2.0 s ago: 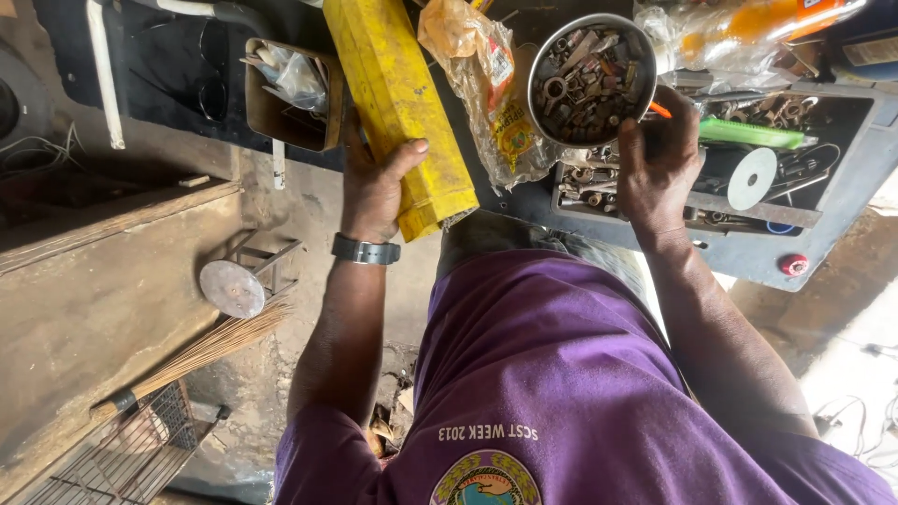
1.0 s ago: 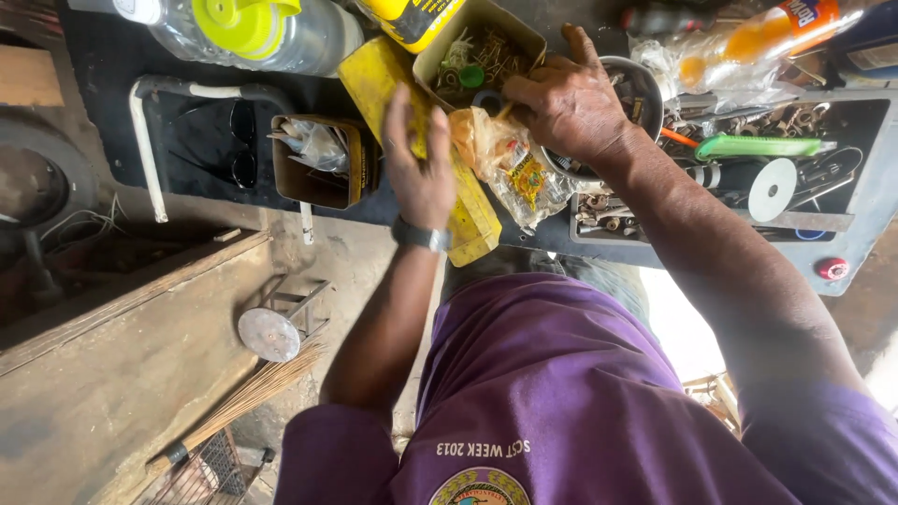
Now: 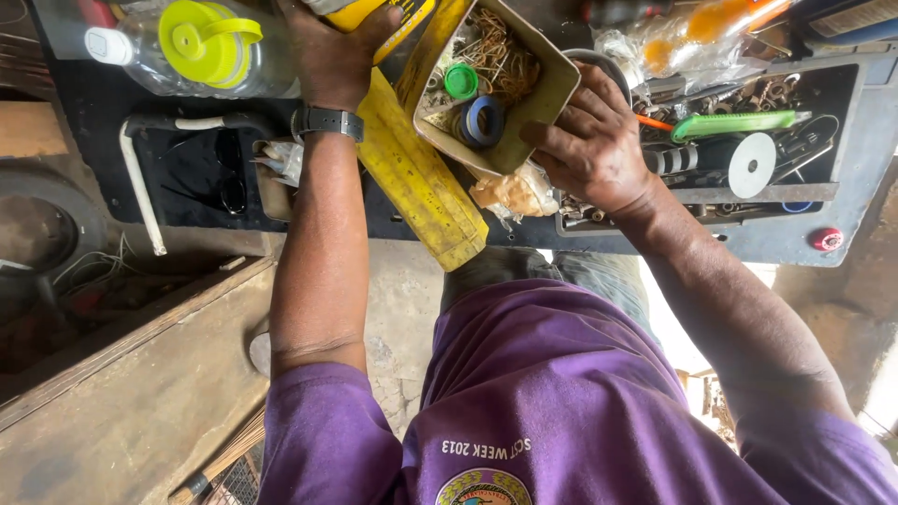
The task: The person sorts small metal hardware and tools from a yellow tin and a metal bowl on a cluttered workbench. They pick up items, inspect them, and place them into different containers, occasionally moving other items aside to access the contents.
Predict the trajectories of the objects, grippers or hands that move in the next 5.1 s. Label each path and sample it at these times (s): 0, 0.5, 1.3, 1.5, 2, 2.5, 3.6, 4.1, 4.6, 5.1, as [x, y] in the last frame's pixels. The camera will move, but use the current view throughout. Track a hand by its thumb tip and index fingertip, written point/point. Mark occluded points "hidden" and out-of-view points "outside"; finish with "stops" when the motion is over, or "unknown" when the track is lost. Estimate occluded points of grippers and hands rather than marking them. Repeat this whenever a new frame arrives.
long yellow box: [414, 175] [414, 175] [414, 175] [414, 175] [414, 175] [414, 175] [414, 175] [414, 175] [392, 158] [387, 157]
yellow tin with tape roll and green cap: [491, 87] [528, 98] [517, 171] [465, 152] [452, 97] [433, 97] [448, 46] stops
yellow tin with pens: [382, 20] [392, 19] [407, 18] [406, 21] [396, 13] [371, 11] [426, 116] [533, 147] [559, 227] [519, 223]
right hand: [525, 129]/[522, 125] [575, 157]/[561, 154] [556, 209]/[543, 206] [509, 190]/[494, 184] [478, 137]/[465, 134] [446, 147]/[458, 156] [554, 73]/[494, 77] [623, 167]/[579, 102] [626, 228]/[603, 176] [554, 241]/[565, 187]

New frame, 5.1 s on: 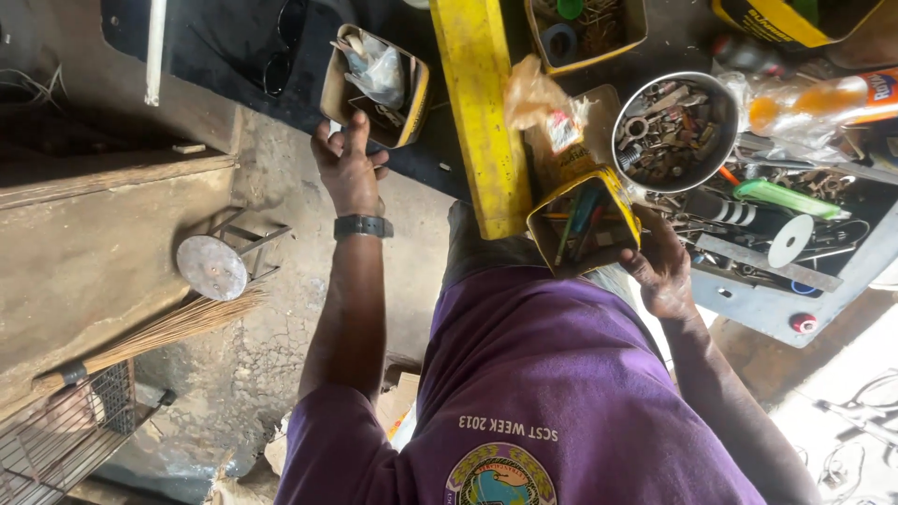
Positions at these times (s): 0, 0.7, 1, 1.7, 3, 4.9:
yellow tin with pens: [584, 222] [531, 154] [555, 138] stops
worn tin with plastic bag and grinding discs: [375, 87] [365, 72] [452, 107] [774, 283] [748, 238] [488, 204]
small clear plastic bag: [376, 70] [376, 70] [376, 70] [687, 233] [498, 128] [401, 42]
left hand: [360, 120]/[324, 127] [359, 148]/[277, 93] [426, 175]/[361, 114] [703, 295]/[745, 229] [569, 230]/[527, 131] [450, 192]/[449, 189]
right hand: [614, 250]/[630, 203] [560, 177]/[576, 145] [564, 198]/[591, 168] [739, 306]/[751, 232] [788, 284]/[782, 208] [714, 130]/[723, 79]

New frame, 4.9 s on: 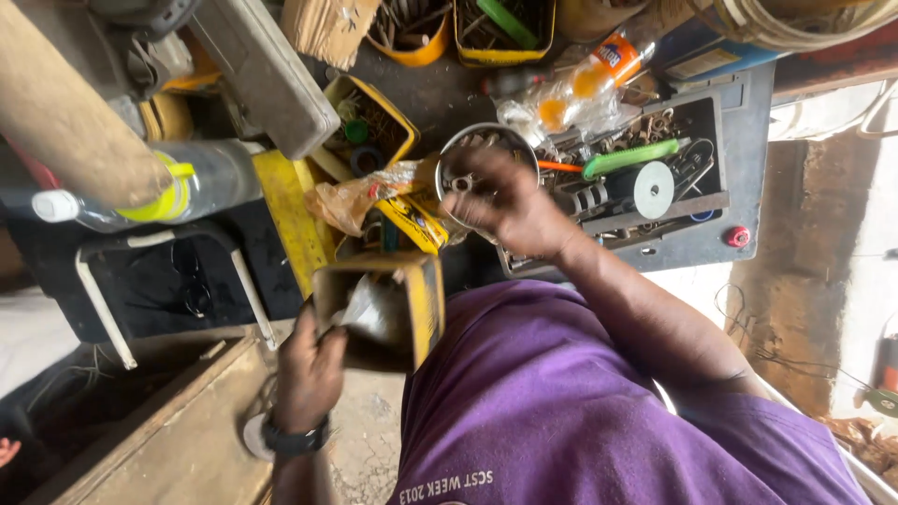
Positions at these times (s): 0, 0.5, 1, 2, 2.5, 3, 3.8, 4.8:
worn tin with plastic bag and grinding discs: [376, 311] [210, 310] [230, 273] [234, 255] stops
green and black handled tool: [505, 21] [505, 21] [499, 15] [605, 54] [593, 144] [572, 68] [596, 112] hidden
yellow Sunrise tin of drill bits and hex keys: [504, 28] [504, 28] [504, 28] [504, 28] [497, 20] [502, 21] [502, 104] [461, 182]
left hand: [332, 327]/[335, 323] [205, 348]/[177, 335] [233, 301]/[213, 297] [430, 120]/[431, 110] [479, 54]/[474, 58] [481, 60]/[462, 50] [443, 113]/[403, 37] [417, 222]/[350, 119]

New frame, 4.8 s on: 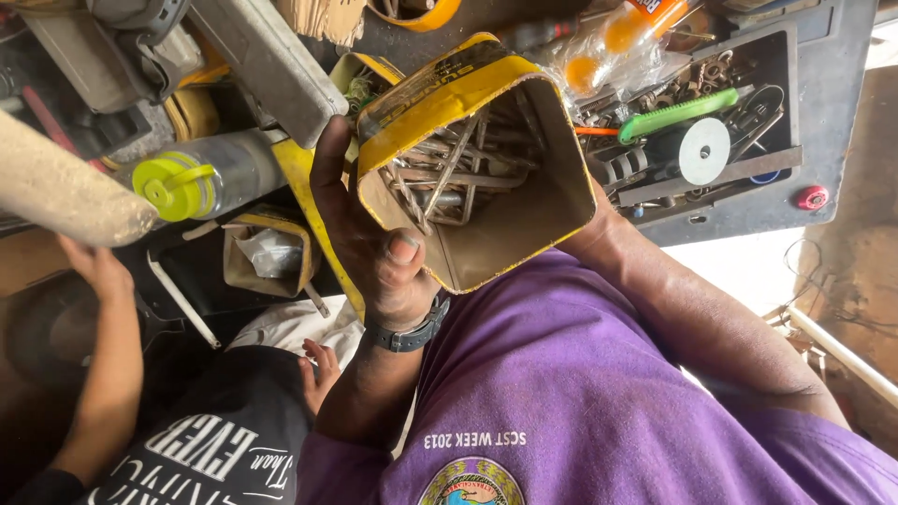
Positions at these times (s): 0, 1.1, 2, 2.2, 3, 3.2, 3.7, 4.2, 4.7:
yellow Sunrise tin of drill bits and hex keys: [474, 168] [532, 171] [527, 129] [540, 123] [509, 109] [519, 110] [529, 130] [523, 119] [497, 102]
long silver hex key: hidden hidden hidden hidden hidden hidden [533, 225] [525, 253] [525, 253]
left hand: [405, 241]/[334, 126] [464, 155]/[489, 60] [466, 175]/[401, 64] [480, 183]/[410, 66] [422, 155]/[381, 62] [426, 149]/[388, 58] [464, 158]/[415, 63] [496, 155]/[430, 71] [443, 133]/[397, 64]
right hand: [526, 185]/[522, 134] [682, 181]/[582, 82] [576, 197]/[565, 162] [485, 146]/[500, 84] [579, 189]/[579, 186] [578, 203]/[586, 194] [615, 162]/[575, 162] [559, 100]/[562, 106] [554, 113]/[565, 108]

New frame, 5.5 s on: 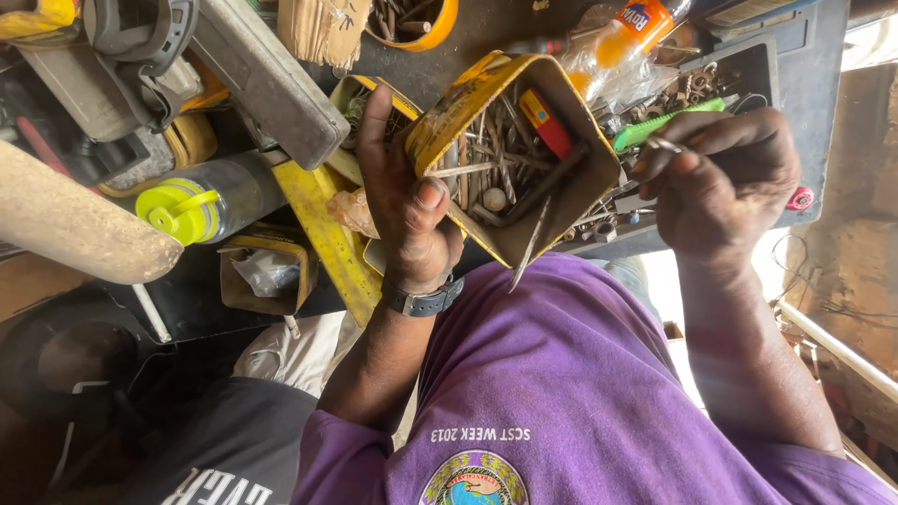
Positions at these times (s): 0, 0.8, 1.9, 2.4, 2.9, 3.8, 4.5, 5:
yellow Sunrise tin of drill bits and hex keys: [514, 157] [585, 236] [552, 179] [545, 179] [550, 175] [535, 149] [525, 143] [521, 155]
small metal bit: [666, 146] [514, 109] hidden hidden hidden hidden hidden hidden
left hand: [433, 189]/[380, 95] [507, 219]/[517, 125] [400, 151]/[403, 100] [433, 196]/[445, 144] [508, 245]/[464, 142] [504, 229]/[450, 135] [488, 227]/[452, 133] [479, 209]/[446, 137]
right hand: [680, 156]/[701, 155] [532, 107]/[536, 103] [646, 197]/[590, 109] [636, 210]/[601, 131] [633, 213]/[606, 94] [510, 192]/[493, 204] [510, 249]/[494, 235] [597, 200]/[573, 191]

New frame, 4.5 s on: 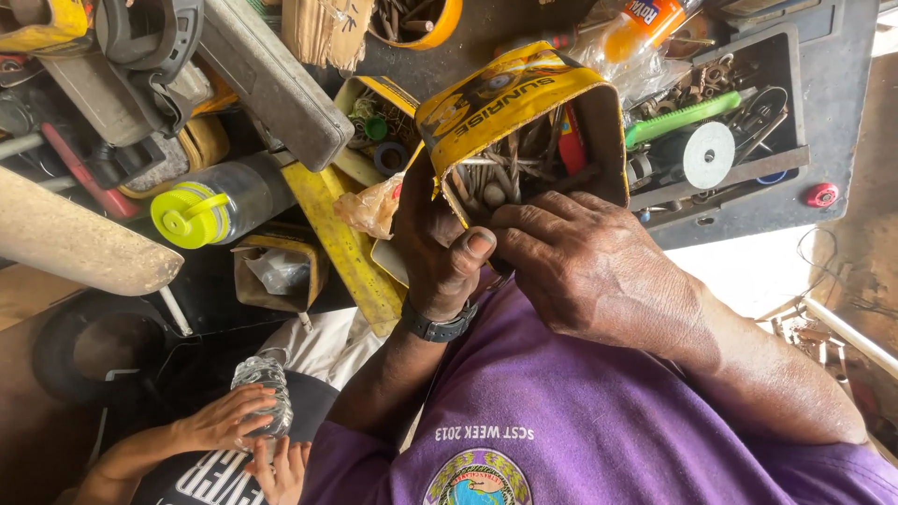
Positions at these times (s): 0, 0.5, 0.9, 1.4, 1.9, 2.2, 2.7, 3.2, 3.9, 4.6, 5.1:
yellow Sunrise tin of drill bits and hex keys: [523, 147] [521, 158] [547, 168] [556, 159] [584, 149] [568, 134] [586, 128] [589, 146] [581, 144] [539, 114] [537, 103]
left hand: [484, 234]/[451, 138] [478, 215]/[447, 140] [508, 212]/[472, 136] [558, 213]/[489, 136] [561, 191]/[517, 123] [541, 168]/[514, 105] [534, 152]/[520, 88] [520, 163]/[507, 95] [514, 154]/[504, 88] [496, 191]/[418, 115] [508, 190]/[440, 106]
right hand: [510, 255]/[494, 240] [597, 206]/[572, 197] [573, 191]/[564, 173] [533, 154]/[566, 158] [579, 130]/[592, 151] [611, 111]/[605, 101] [729, 126]/[731, 104] [705, 141]/[645, 69] [670, 160]/[638, 65] [614, 167]/[615, 58] [643, 141]/[648, 72]

